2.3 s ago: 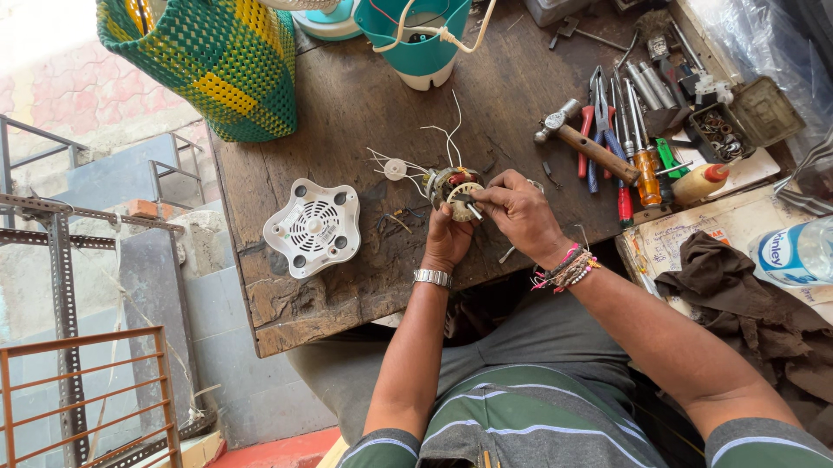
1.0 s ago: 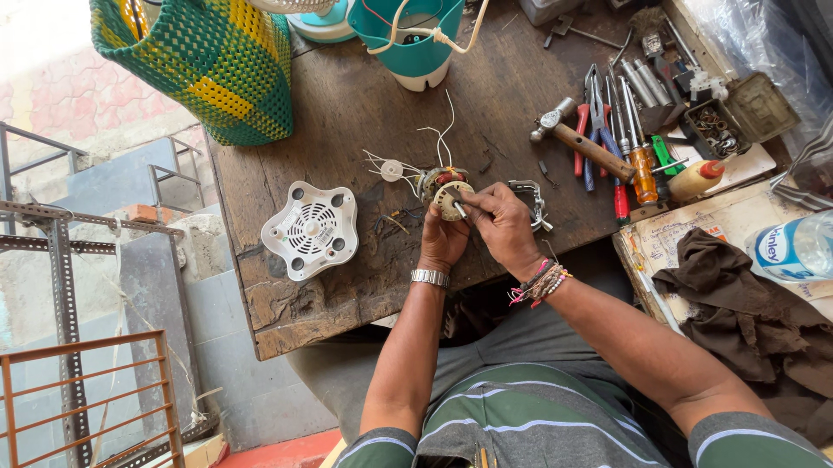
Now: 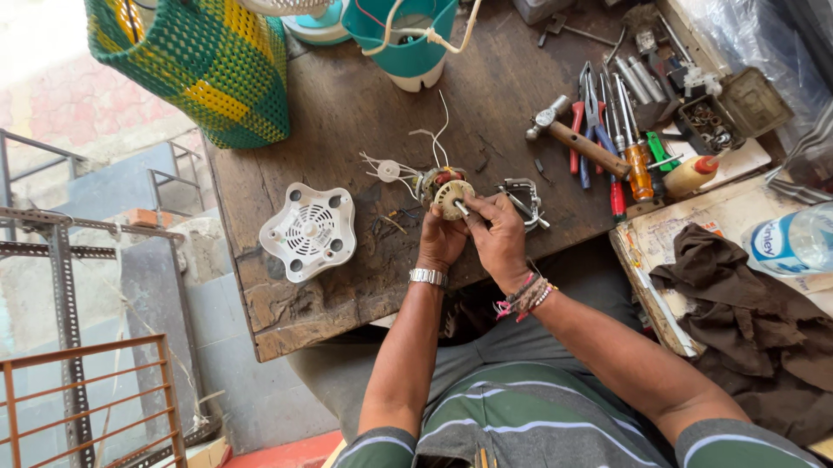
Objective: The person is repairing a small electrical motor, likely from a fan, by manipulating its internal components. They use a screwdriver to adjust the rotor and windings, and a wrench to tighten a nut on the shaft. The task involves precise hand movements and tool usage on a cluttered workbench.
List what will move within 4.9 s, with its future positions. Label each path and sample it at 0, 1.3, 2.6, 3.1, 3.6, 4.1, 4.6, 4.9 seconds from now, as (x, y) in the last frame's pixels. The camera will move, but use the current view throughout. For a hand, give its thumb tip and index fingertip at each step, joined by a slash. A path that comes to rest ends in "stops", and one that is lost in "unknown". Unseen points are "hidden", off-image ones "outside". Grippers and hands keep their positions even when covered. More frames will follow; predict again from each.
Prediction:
small knife with pink handle: (472, 211) (568, 196) stops
left hand: (435, 207)/(454, 177) (458, 210)/(459, 176) (472, 212)/(453, 178) (479, 212)/(448, 180) stops
right hand: (465, 213)/(464, 193) (568, 190)/(571, 179) (480, 197)/(481, 219) (499, 211)/(501, 208) (492, 211)/(495, 199) (492, 207)/(493, 195) stops

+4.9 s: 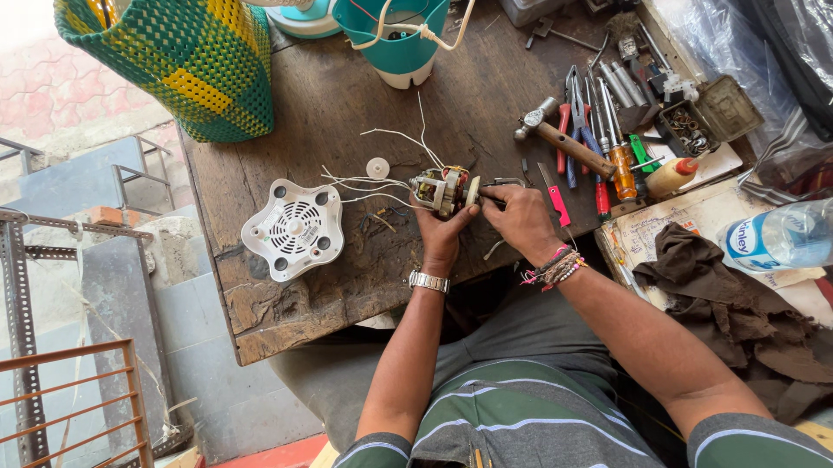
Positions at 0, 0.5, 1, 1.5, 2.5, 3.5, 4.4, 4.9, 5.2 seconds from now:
small electric motor with cream fan and white wires: (445, 191) (442, 190) (441, 190) (442, 190) (446, 187) (444, 188) (442, 193) (422, 192) (415, 190)
small green-handled screwdriver: hidden hidden hidden hidden hidden hidden (528, 165) (465, 198) (456, 196)
flat bright green hand tool: (640, 153) (640, 153) (640, 153) (640, 153) hidden (593, 86) (591, 105) stops
left hand: (474, 207)/(433, 178) (471, 205)/(429, 179) (464, 204)/(428, 177) (464, 203)/(429, 177) (467, 202)/(433, 176) (467, 203)/(434, 178) (442, 209)/(444, 175) (388, 198)/(446, 180) (382, 199)/(438, 176)
right hand: (485, 200)/(484, 189) (479, 197)/(480, 186) (472, 200)/(479, 191) (469, 203)/(479, 192) (627, 128)/(635, 119) (615, 52)/(629, 53) (517, 174)/(532, 153) (464, 206)/(459, 190) (448, 204)/(442, 189)

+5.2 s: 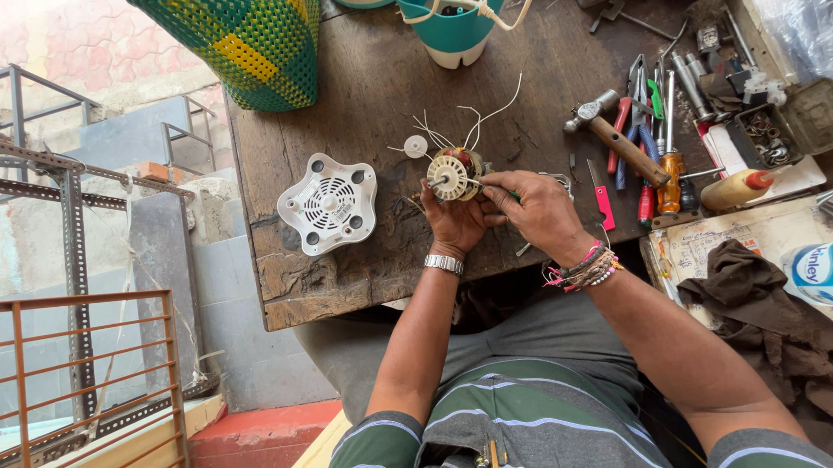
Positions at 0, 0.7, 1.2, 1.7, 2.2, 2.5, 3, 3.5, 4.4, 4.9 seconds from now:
small electric motor with cream fan and white wires: (454, 175) (456, 173) (467, 171) (490, 167) (495, 158) (494, 157) (498, 148) (483, 144) stops
small green-handled screwdriver: (498, 187) (498, 188) (503, 184) (537, 163) (536, 156) (534, 153) (535, 142) (529, 147) stops
left hand: (420, 182)/(480, 164) (424, 181)/(479, 166) (438, 180)/(486, 162) (467, 168)/(515, 172) (473, 158)/(513, 170) (476, 159)/(508, 170) (511, 157)/(483, 117) (494, 149)/(467, 118) stops
right hand: (489, 195)/(485, 178) (485, 193)/(480, 178) (503, 192)/(492, 174) (513, 164)/(529, 163) (509, 153)/(534, 157) (506, 149)/(533, 157) (509, 140)/(536, 149) (521, 154)/(518, 139) (509, 149)/(510, 138) (511, 148)/(512, 138)

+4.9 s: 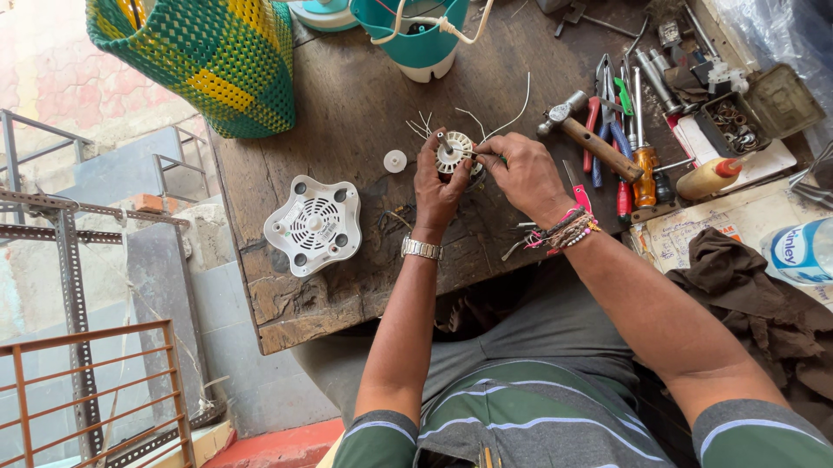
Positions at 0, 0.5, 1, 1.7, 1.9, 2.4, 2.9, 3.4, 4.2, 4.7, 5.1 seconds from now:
small electric motor with cream fan and white wires: (457, 156) (457, 157) (447, 161) (461, 153) (464, 152) (476, 149) (474, 148) (474, 147) (466, 150) stops
small green-handled screwdriver: (496, 156) (497, 154) (479, 158) (502, 160) (504, 158) (516, 163) (515, 164) (503, 163) (494, 163) stops
left hand: (468, 160)/(442, 130) (468, 160)/(443, 129) (457, 164)/(434, 138) (471, 158)/(442, 129) (476, 158)/(445, 128) (500, 154)/(456, 131) (507, 145)/(456, 132) (505, 145)/(456, 132) (484, 156)/(448, 128) stops
right hand: (479, 158)/(480, 148) (479, 155)/(480, 146) (465, 156)/(471, 155) (488, 164)/(486, 147) (490, 160)/(489, 144) (500, 165)/(500, 148) (501, 163)/(502, 150) (496, 162)/(502, 152) (488, 166)/(490, 153) (489, 162)/(493, 153) (486, 156)/(494, 151)

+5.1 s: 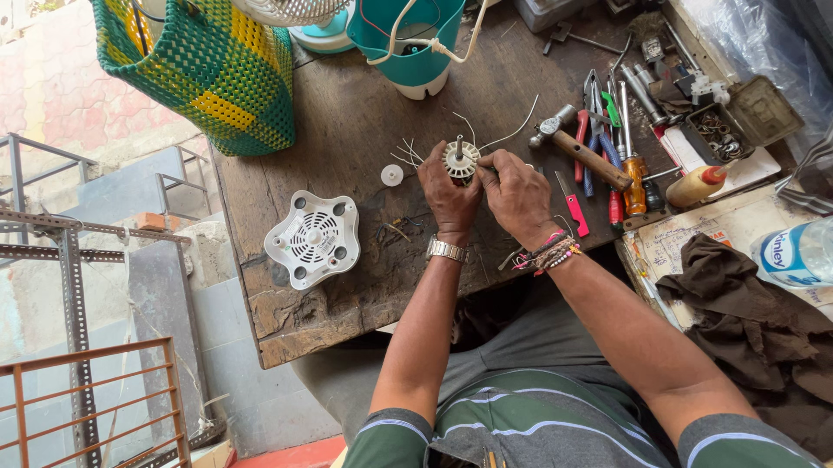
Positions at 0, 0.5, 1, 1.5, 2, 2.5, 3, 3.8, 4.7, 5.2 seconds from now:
small green-handled screwdriver: (489, 170) (491, 171) (492, 174) (488, 173) (488, 172) (486, 172) (491, 167) (494, 159) (566, 158) hidden
right hand: (479, 168)/(487, 164) (481, 172)/(485, 163) (482, 173)/(483, 166) (479, 171)/(485, 165) (480, 173)/(485, 167) (479, 170)/(486, 165) (483, 167)/(489, 162) (481, 162)/(480, 154) (571, 170)/(568, 157) (472, 159)/(475, 137)

